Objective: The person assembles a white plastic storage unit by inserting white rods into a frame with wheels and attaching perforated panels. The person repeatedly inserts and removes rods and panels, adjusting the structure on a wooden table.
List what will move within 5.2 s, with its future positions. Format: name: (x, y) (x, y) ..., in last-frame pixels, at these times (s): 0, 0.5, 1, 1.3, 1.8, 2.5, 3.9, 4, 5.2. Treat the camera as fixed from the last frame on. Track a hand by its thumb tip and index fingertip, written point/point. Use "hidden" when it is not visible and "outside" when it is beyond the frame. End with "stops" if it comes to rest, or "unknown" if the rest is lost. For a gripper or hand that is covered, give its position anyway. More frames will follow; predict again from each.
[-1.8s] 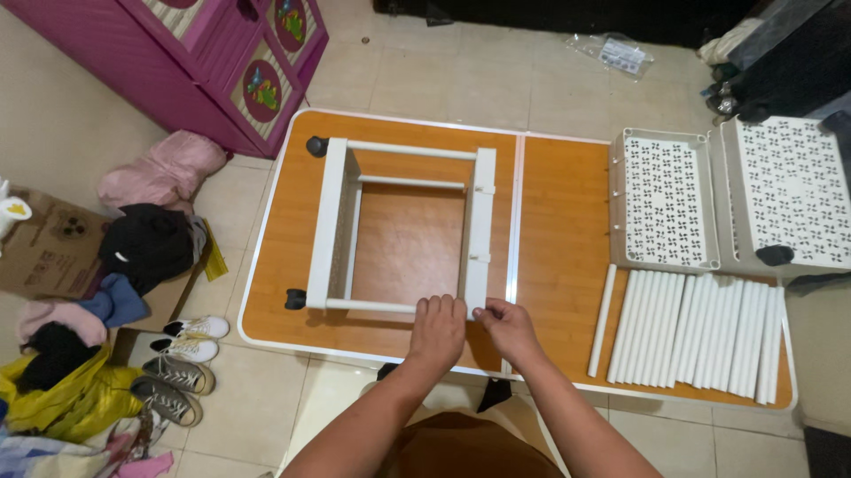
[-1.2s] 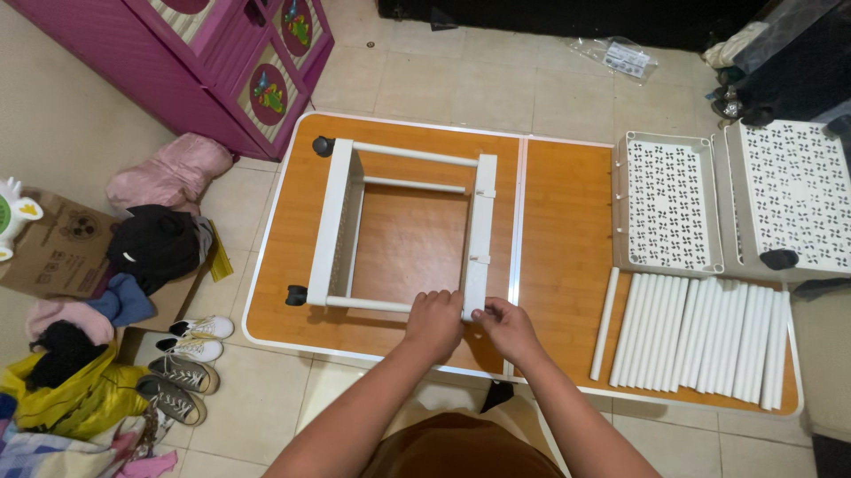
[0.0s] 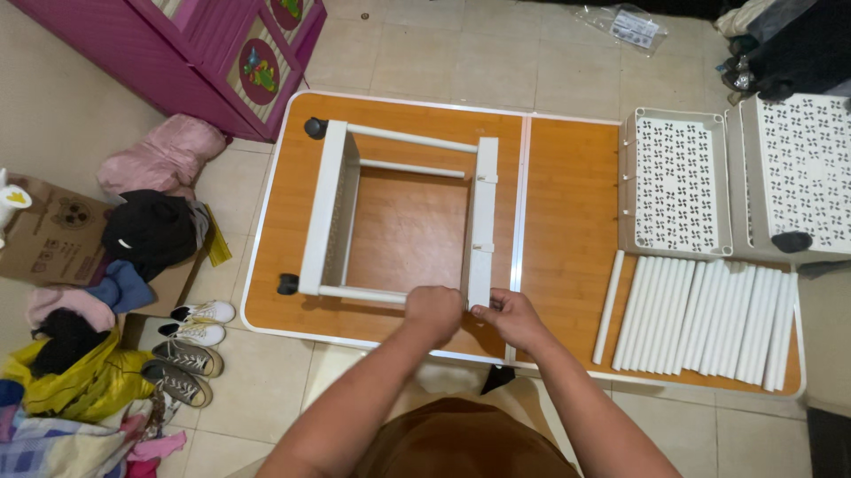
white perforated tray with wheels: (331, 208) (331, 208) (331, 208) (331, 208) (331, 208) (331, 208) (331, 208) (331, 208) (374, 215)
white perforated tray with hooks: (481, 223) (487, 221) (480, 218) (507, 217) (578, 214) (682, 179) (669, 191) stops
white plastic rod: (390, 297) (392, 288) (392, 286) (392, 286) (392, 286) (392, 286) (392, 286) (392, 286) (446, 298)
left hand: (450, 308)/(448, 308) (460, 307)/(462, 285) (495, 277)/(462, 245) (500, 263)/(479, 242) (527, 250)/(519, 230) (604, 228)/(606, 219) (506, 254)/(497, 243) (478, 256)/(472, 246) (391, 250)/(370, 220)
right hand: (473, 309)/(468, 301) (471, 305)/(467, 303) (471, 310)/(474, 310) (500, 305)/(507, 291) (601, 302)/(589, 299) (732, 282)/(715, 267) (561, 286)/(578, 269) (521, 289)/(522, 267) (442, 311)/(443, 280)

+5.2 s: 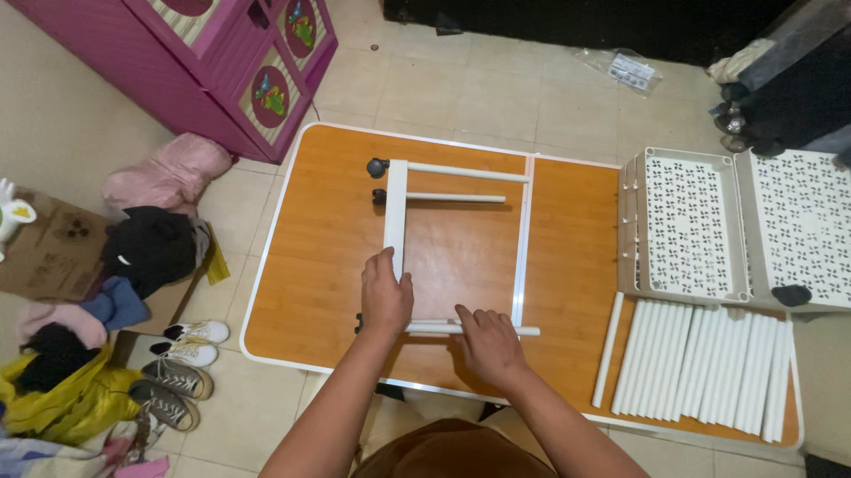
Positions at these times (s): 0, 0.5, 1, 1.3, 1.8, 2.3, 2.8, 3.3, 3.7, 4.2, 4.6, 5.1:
white perforated tray with wheels: (395, 242) (396, 225) (400, 208) (403, 207) (407, 206) (394, 203) (396, 204) (392, 200) (390, 202) (394, 196) stops
white plastic rod: (471, 329) (471, 313) (465, 293) (467, 292) (471, 297) (460, 290) (458, 291) (456, 285) (460, 283) (457, 290) stops
left hand: (410, 276)/(390, 247) (407, 328)/(402, 261) (409, 300)/(406, 238) (410, 300)/(406, 237) (408, 298)/(410, 238) (400, 293)/(400, 232) (399, 293)/(400, 234) (400, 291)/(401, 233) (401, 291)/(401, 232) (399, 290)/(389, 228) (401, 293)/(375, 234) (402, 294)/(376, 235)
right hand: (458, 339)/(460, 308) (472, 321)/(473, 314) (463, 300)/(475, 290) (455, 304)/(476, 301) (462, 305)/(472, 301) (472, 299)/(477, 292) (458, 297)/(468, 295) (457, 291)/(472, 283) (454, 295)/(471, 280) (447, 298)/(461, 295) (461, 301)/(466, 294) (455, 297)/(470, 290)

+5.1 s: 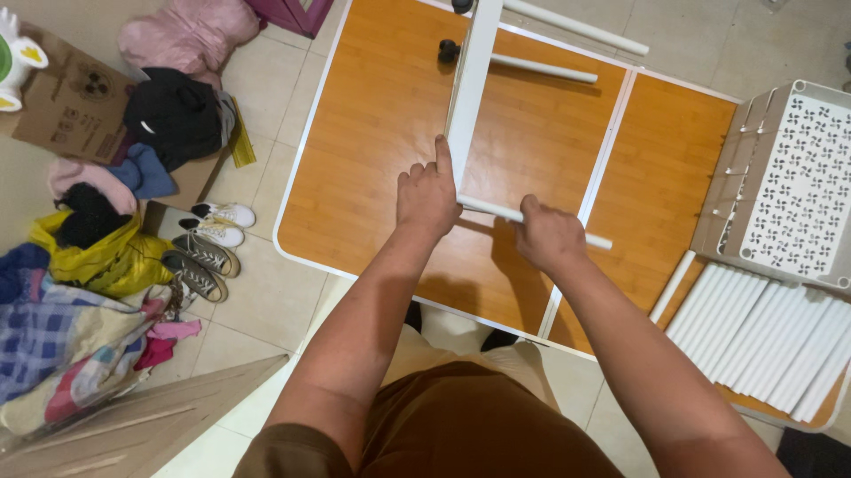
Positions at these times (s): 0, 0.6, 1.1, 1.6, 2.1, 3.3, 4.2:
white perforated tray with wheels: (471, 93) (470, 95) (466, 96) (486, 105) stops
white plastic rod: (535, 222) (536, 223) (543, 224) (579, 221) (650, 259) (683, 306) (681, 292)
left hand: (453, 208)/(436, 137) (454, 209)/(435, 137) (453, 210)/(431, 132) (553, 192)/(548, 164) (610, 206)/(612, 184) (645, 264)/(642, 245) (635, 276)/(628, 252)
right hand: (512, 222)/(530, 216) (524, 223)/(531, 214) (517, 228)/(539, 229) (533, 237)/(536, 241) (602, 318)/(591, 317) (615, 358)/(601, 357) (605, 357)/(592, 356)

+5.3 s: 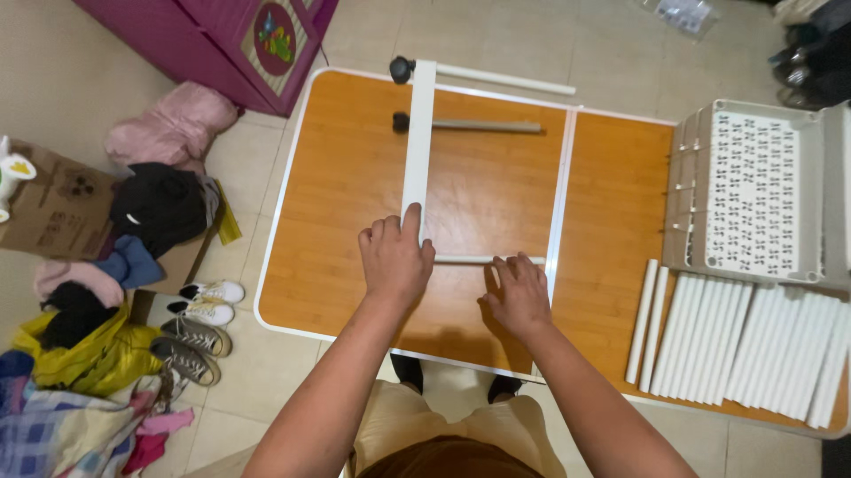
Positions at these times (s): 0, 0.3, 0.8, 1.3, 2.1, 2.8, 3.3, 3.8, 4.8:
white perforated tray with wheels: (419, 157) (432, 188) (437, 183) (426, 189) (425, 176) (426, 172) (432, 168) (422, 191) (422, 191)
white plastic rod: (489, 260) (511, 297) (531, 280) (526, 265) (528, 263) (548, 263) (507, 255) (555, 243) (608, 324)
left hand: (428, 243)/(416, 204) (446, 215)/(429, 198) (467, 179)/(441, 133) (443, 267)/(444, 199) (437, 246)/(444, 199) (436, 242)/(442, 195) (470, 236)/(456, 194) (519, 193)/(516, 180) (590, 272)/(592, 256)
right hand: (485, 298)/(496, 258) (503, 299)/(496, 272) (518, 279)/(522, 268) (494, 267)/(519, 256) (486, 257)/(503, 261) (501, 251)/(528, 249) (483, 256)/(500, 256) (557, 276)/(565, 265) (579, 391)/(568, 393)

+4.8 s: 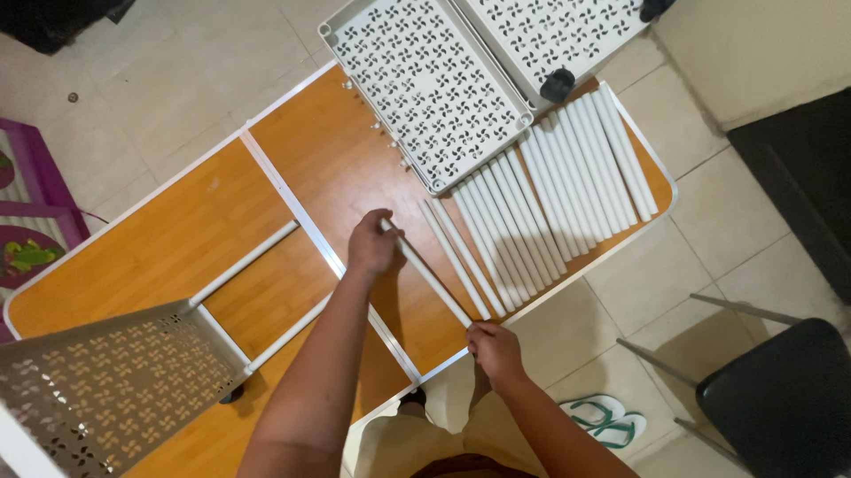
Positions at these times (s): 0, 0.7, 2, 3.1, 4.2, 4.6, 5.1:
white perforated tray with wheels: (113, 385) (113, 385) (113, 385) (103, 345) (156, 353) (167, 337) (169, 331)
white plastic rod: (427, 275) (454, 262) (441, 260) stops
white plastic rod: (293, 331) (293, 331) (293, 331) (316, 334) (309, 348) (301, 347) (308, 344)
left hand: (395, 231)/(389, 214) (440, 235)/(412, 203) (426, 283)/(404, 249) (209, 370)/(189, 373) (279, 395)/(192, 361) (269, 383)/(206, 354) (264, 380)/(205, 352)
right hand: (471, 332)/(466, 340) (492, 319)/(488, 321) (448, 333)/(453, 333) (344, 334)/(320, 296) (328, 344)/(326, 330) (315, 374)/(319, 329) (304, 364)/(321, 340)

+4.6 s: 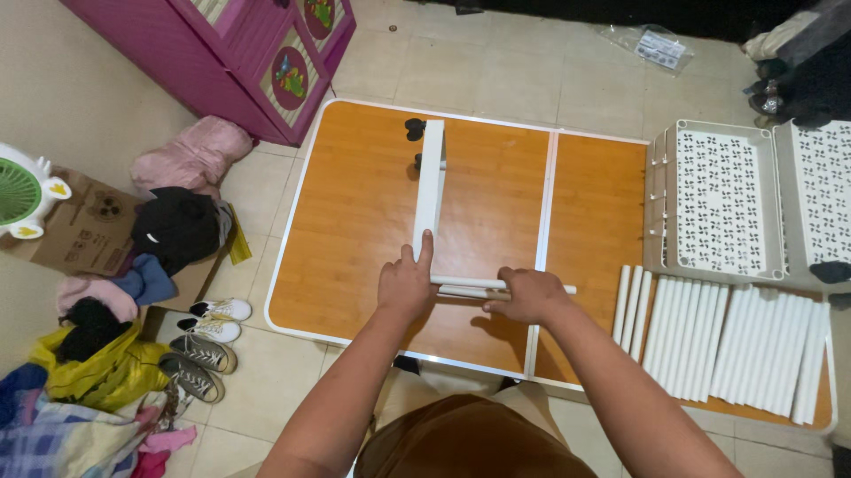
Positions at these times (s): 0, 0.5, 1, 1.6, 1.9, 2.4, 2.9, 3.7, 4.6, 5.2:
white perforated tray with wheels: (429, 202) (427, 200) (425, 196) (431, 194) (431, 194) (431, 194) (431, 194) (431, 194) (415, 185) (408, 226)
white plastic rod: (503, 284) (503, 286) (493, 283) (509, 265) (548, 281) (590, 314) (612, 325) (608, 314) stops
white plastic rod: (479, 292) (479, 292) (479, 292) (479, 292) (479, 292) (479, 292) (479, 292) (479, 292) (468, 281) (484, 313)
left hand: (436, 289)/(425, 233) (432, 284)/(424, 231) (431, 282)/(421, 227) (492, 245)/(487, 233) (529, 230)/(526, 221) (579, 270)/(575, 257) (603, 292)/(595, 264) (605, 300)/(595, 273) (423, 275)/(411, 235) (418, 253)/(409, 213)
right hand: (488, 310)/(505, 285) (482, 297)/(494, 293) (484, 282)/(490, 292) (511, 290)/(505, 305) (562, 337)/(554, 339) (575, 385)/(567, 387) (577, 397)/(572, 399) (587, 400)/(576, 397) (492, 310)/(494, 285) (490, 319)/(488, 298)

